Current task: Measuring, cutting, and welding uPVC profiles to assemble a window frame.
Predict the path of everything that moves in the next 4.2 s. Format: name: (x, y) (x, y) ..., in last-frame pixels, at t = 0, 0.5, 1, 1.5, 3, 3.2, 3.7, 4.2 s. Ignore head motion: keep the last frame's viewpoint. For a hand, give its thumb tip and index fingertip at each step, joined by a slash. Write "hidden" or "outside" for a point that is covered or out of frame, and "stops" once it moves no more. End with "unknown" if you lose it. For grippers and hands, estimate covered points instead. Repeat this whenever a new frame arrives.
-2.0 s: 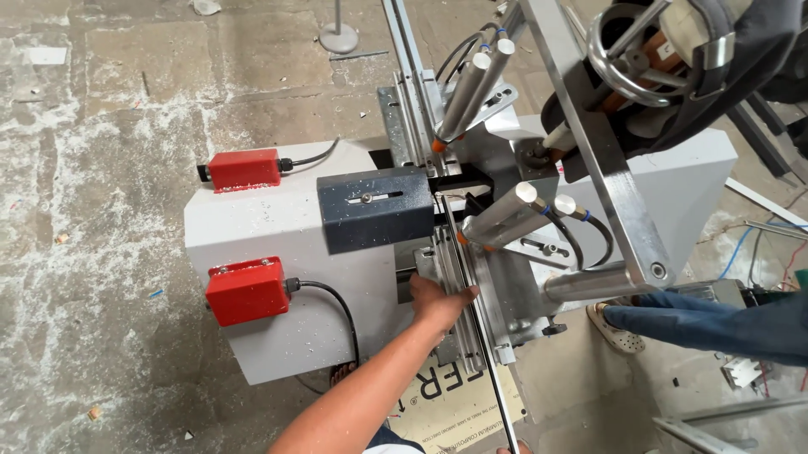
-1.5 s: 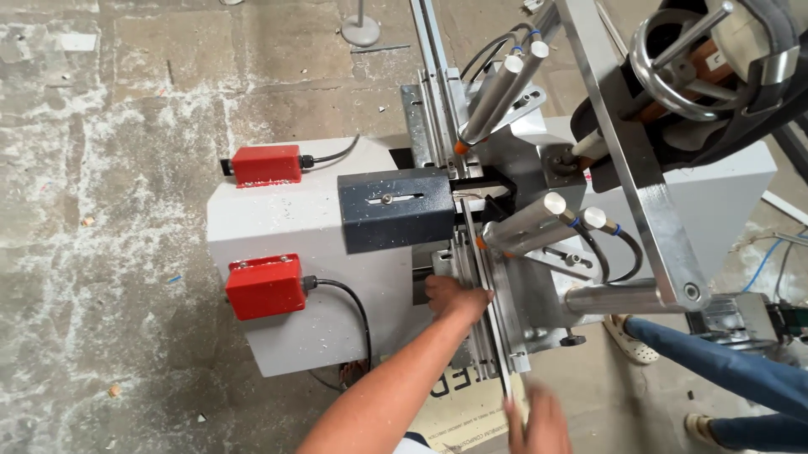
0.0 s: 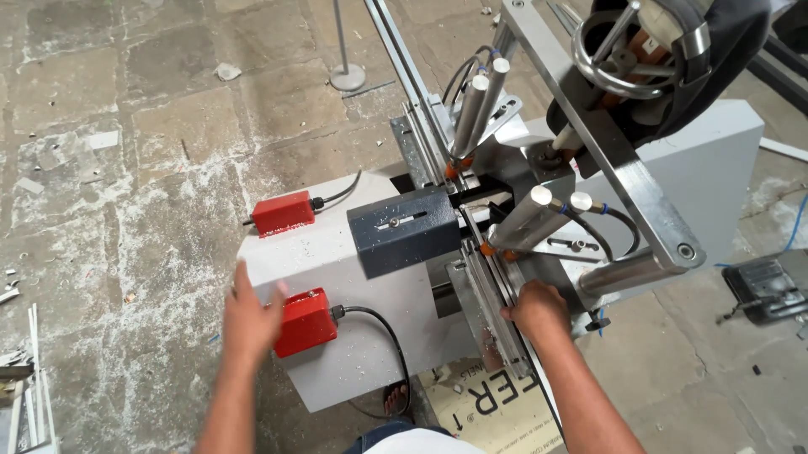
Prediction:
long white uPVC strip: (526, 343) (528, 352) (525, 347) (527, 346) (527, 358) (527, 357) (513, 318) (505, 291)
left hand: (279, 286)/(241, 266) (282, 323)/(238, 325) (278, 323)/(237, 320) (279, 322)/(243, 317) (282, 324)/(253, 318) (282, 321)/(252, 318) (254, 276)/(230, 265) (243, 213)/(242, 210)

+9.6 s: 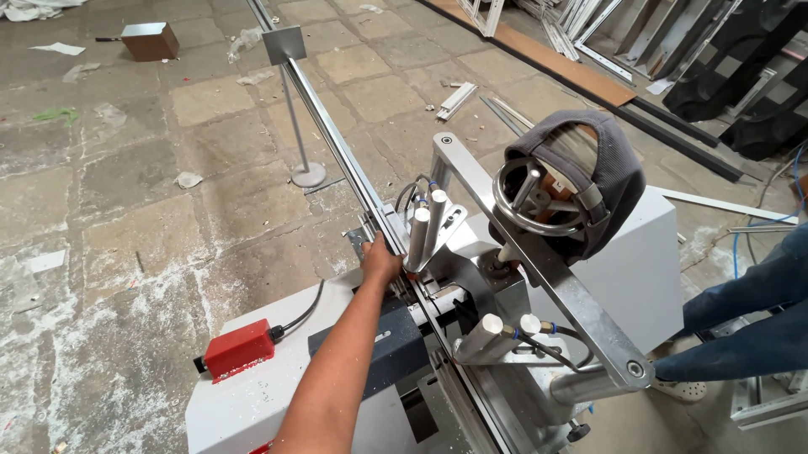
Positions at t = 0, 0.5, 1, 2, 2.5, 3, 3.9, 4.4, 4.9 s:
long white uPVC strip: (417, 293) (420, 302) (420, 299) (422, 305) (426, 293) (362, 222) (347, 152) (352, 169) (355, 163)

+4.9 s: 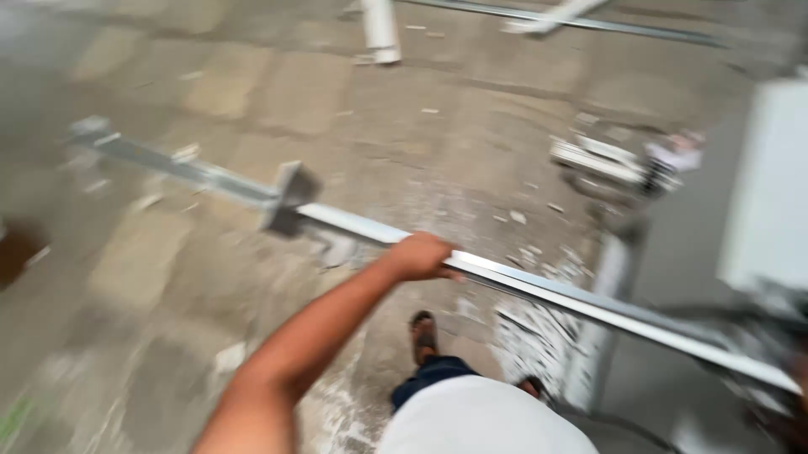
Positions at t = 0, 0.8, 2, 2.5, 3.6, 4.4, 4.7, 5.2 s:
long white uPVC strip: (555, 298) (653, 340) (553, 308) (550, 295) (607, 317) (544, 293) (545, 297) (558, 300)
left hand: (458, 282)/(449, 256) (595, 336)/(589, 311) (453, 277)/(446, 261) (396, 248)/(401, 237) (389, 250)/(395, 236) (373, 236)/(386, 228) (373, 244)/(387, 237) (366, 244)/(381, 234)
right hand: (760, 343)/(765, 348) (789, 346)/(787, 366) (758, 357)/(758, 363) (762, 324)/(770, 336) (786, 337)/(780, 367) (789, 375)/(796, 384) (767, 332)/(760, 340) (760, 337)/(764, 351)

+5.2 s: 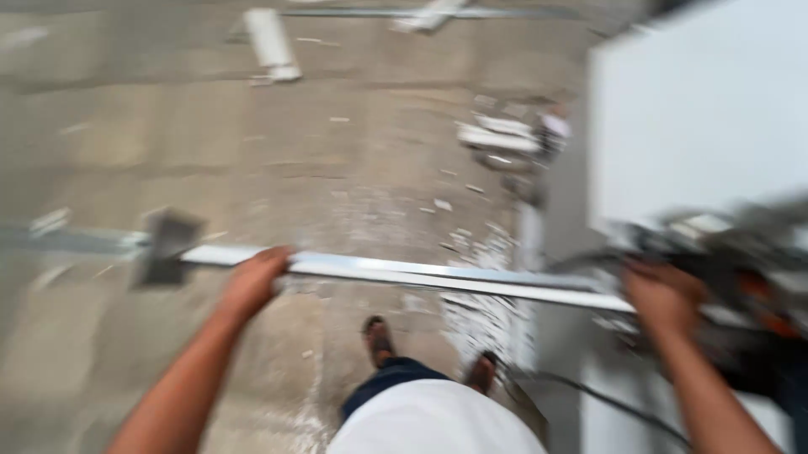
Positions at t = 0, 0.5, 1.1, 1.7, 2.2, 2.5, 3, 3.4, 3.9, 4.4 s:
long white uPVC strip: (467, 285) (553, 307) (678, 328) (647, 316) (496, 273) (493, 273) (542, 300) (540, 300) (560, 304) (653, 314)
left hand: (273, 274)/(288, 260) (494, 314)/(496, 298) (641, 330)/(630, 313) (601, 321)/(585, 290) (447, 282)/(436, 270) (442, 280)/(429, 268) (455, 300)/(440, 284) (458, 303)/(447, 289) (455, 297)/(447, 284) (665, 324)/(644, 293)
right hand: (641, 275)/(648, 286) (644, 276)/(644, 298) (790, 365)/(780, 382) (771, 343)/(765, 329) (526, 230)/(514, 219) (551, 217)/(538, 206) (764, 360)/(752, 340) (759, 356)/(748, 336) (746, 350)/(740, 331) (805, 327)/(804, 307)

